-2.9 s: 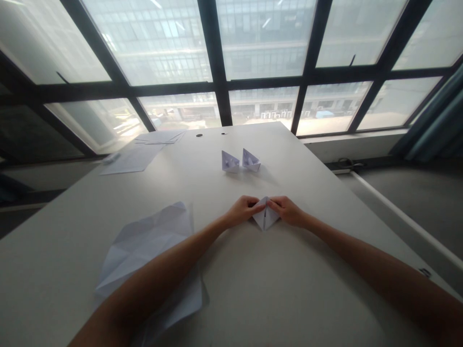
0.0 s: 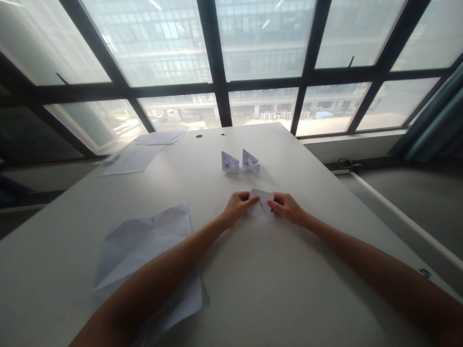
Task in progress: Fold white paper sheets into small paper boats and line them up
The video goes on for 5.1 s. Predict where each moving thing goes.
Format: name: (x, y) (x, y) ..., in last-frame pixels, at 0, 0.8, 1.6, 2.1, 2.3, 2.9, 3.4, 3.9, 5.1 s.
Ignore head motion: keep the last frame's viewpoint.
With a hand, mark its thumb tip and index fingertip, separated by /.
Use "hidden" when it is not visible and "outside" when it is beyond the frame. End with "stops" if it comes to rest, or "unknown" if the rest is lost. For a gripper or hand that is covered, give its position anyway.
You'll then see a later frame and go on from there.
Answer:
white folded paper boat: (262, 202) (263, 219) (263, 197) (264, 187) (261, 190) (258, 189) (249, 188) (244, 196) (249, 192)
left hand: (261, 197)/(260, 201) (265, 203)/(256, 214) (249, 186)/(251, 191) (247, 185)/(244, 185) (258, 196)/(252, 181) (260, 198)/(263, 189) (262, 198)/(263, 195) (240, 181)/(242, 183) (249, 187)/(254, 190)
right hand: (267, 202)/(268, 207) (267, 206)/(274, 213) (279, 187)/(280, 196) (288, 181)/(288, 184) (282, 185)/(284, 186) (268, 210)/(273, 211) (258, 205)/(270, 212) (248, 203)/(258, 210) (249, 200)/(253, 207)

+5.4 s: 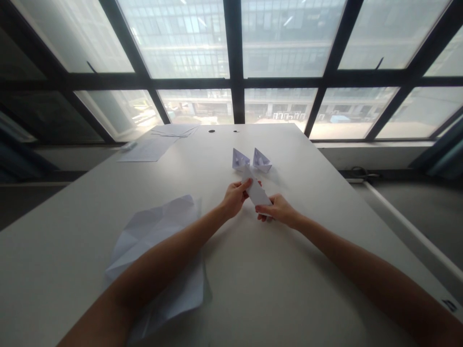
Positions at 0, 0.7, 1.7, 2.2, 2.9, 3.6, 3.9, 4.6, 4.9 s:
white folded paper boat: (258, 196) (257, 193) (255, 199) (264, 198) (264, 199) (262, 194) (266, 188) (282, 160) (282, 161)
left hand: (252, 179)/(257, 184) (248, 178)/(250, 180) (260, 195)/(264, 187) (264, 198)/(264, 194) (261, 199)/(265, 196) (258, 195)/(259, 190) (254, 188)/(254, 181) stops
right hand: (256, 209)/(259, 215) (258, 210)/(261, 216) (263, 192)/(263, 205) (269, 197)/(270, 200) (271, 196)/(269, 191) (267, 194)/(269, 194) (273, 188)/(276, 191) (290, 163)/(293, 161) (290, 164)/(292, 163)

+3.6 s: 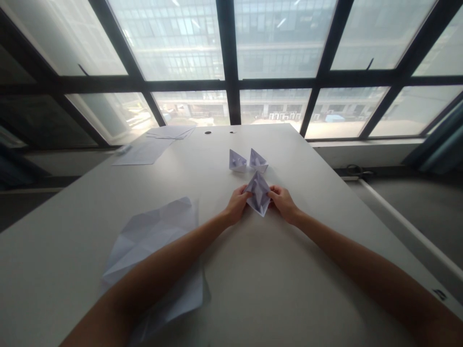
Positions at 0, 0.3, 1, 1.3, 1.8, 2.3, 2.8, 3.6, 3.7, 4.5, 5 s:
white folded paper boat: (259, 194) (263, 187) (279, 160) stops
creased white paper sheet: (156, 256) (156, 256) (156, 256) (156, 256) (156, 256) (163, 262) (246, 226) (261, 221) (261, 220) (259, 206) (261, 206)
left hand: (255, 195)/(257, 190) (251, 188)/(251, 181) (250, 189)/(250, 182) (251, 189)/(250, 182) (262, 194)/(265, 193) (167, 242)/(177, 232) (254, 231)/(257, 209) (254, 230)/(256, 200) (254, 228)/(255, 201) (239, 194)/(238, 190) (242, 199)/(249, 193)
right hand: (265, 193)/(266, 194) (270, 188)/(273, 191) (287, 163)/(290, 160) (286, 163)/(288, 163) (296, 166)/(296, 167) (298, 174)/(296, 177) (270, 193)/(265, 194) (266, 218)/(263, 200) (267, 224)/(264, 202) (277, 196)/(279, 195) (278, 200)/(281, 184)

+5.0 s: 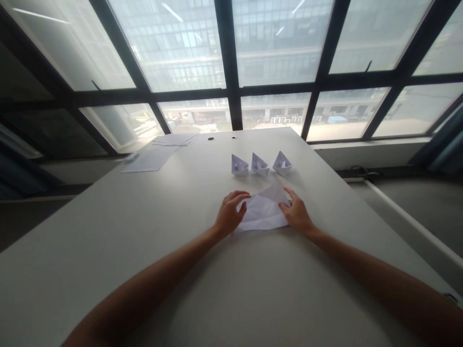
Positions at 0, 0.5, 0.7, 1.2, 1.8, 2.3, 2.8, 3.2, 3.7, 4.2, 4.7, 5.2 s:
left hand: (245, 203)/(251, 197) (272, 218)/(271, 198) (275, 217)/(275, 197) (270, 215)/(269, 197) (266, 215)/(268, 199) (268, 218)/(270, 198) (270, 217)/(265, 197) (270, 217)/(269, 198) unknown
right hand: (280, 203)/(283, 187) (276, 207)/(267, 193) (270, 208)/(263, 193) (270, 206)/(269, 194) (270, 205)/(268, 194) (267, 207)/(266, 194) (272, 204)/(275, 192) (267, 208)/(265, 195) (271, 205)/(273, 193) (267, 208)/(266, 195) (274, 202)/(276, 191) (287, 188)/(289, 176)

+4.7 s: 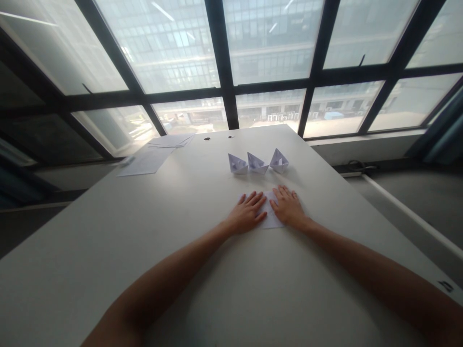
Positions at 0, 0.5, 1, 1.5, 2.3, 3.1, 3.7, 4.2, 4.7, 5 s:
creased white paper sheet: (267, 210) (269, 209) (268, 211) (268, 210) (253, 208) (256, 212) (260, 211) (262, 212) stops
right hand: (272, 200)/(274, 189) (284, 185)/(287, 174) (282, 182)/(279, 186) (275, 191)/(279, 190) (261, 205)/(252, 193) (259, 215)/(258, 198) (261, 214)/(258, 197) (262, 212)/(261, 194) (263, 208)/(265, 192) (265, 207)/(266, 191)

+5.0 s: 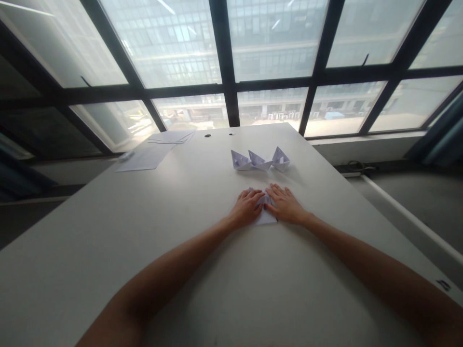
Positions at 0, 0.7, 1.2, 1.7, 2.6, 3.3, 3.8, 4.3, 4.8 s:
left hand: (262, 205)/(267, 195) (249, 187)/(246, 176) (264, 205)/(272, 197) (255, 198)/(259, 198) (264, 206)/(264, 193) (253, 195)/(259, 191) (263, 207)/(262, 191) (263, 207)/(266, 195) (264, 207)/(266, 194)
right hand: (265, 204)/(266, 189) (266, 204)/(261, 199) (272, 187)/(277, 200) (276, 193)/(273, 184) (274, 195)/(273, 193) (266, 204)/(256, 200) (265, 207)/(257, 195) (276, 197)/(270, 188) (269, 202)/(262, 191)

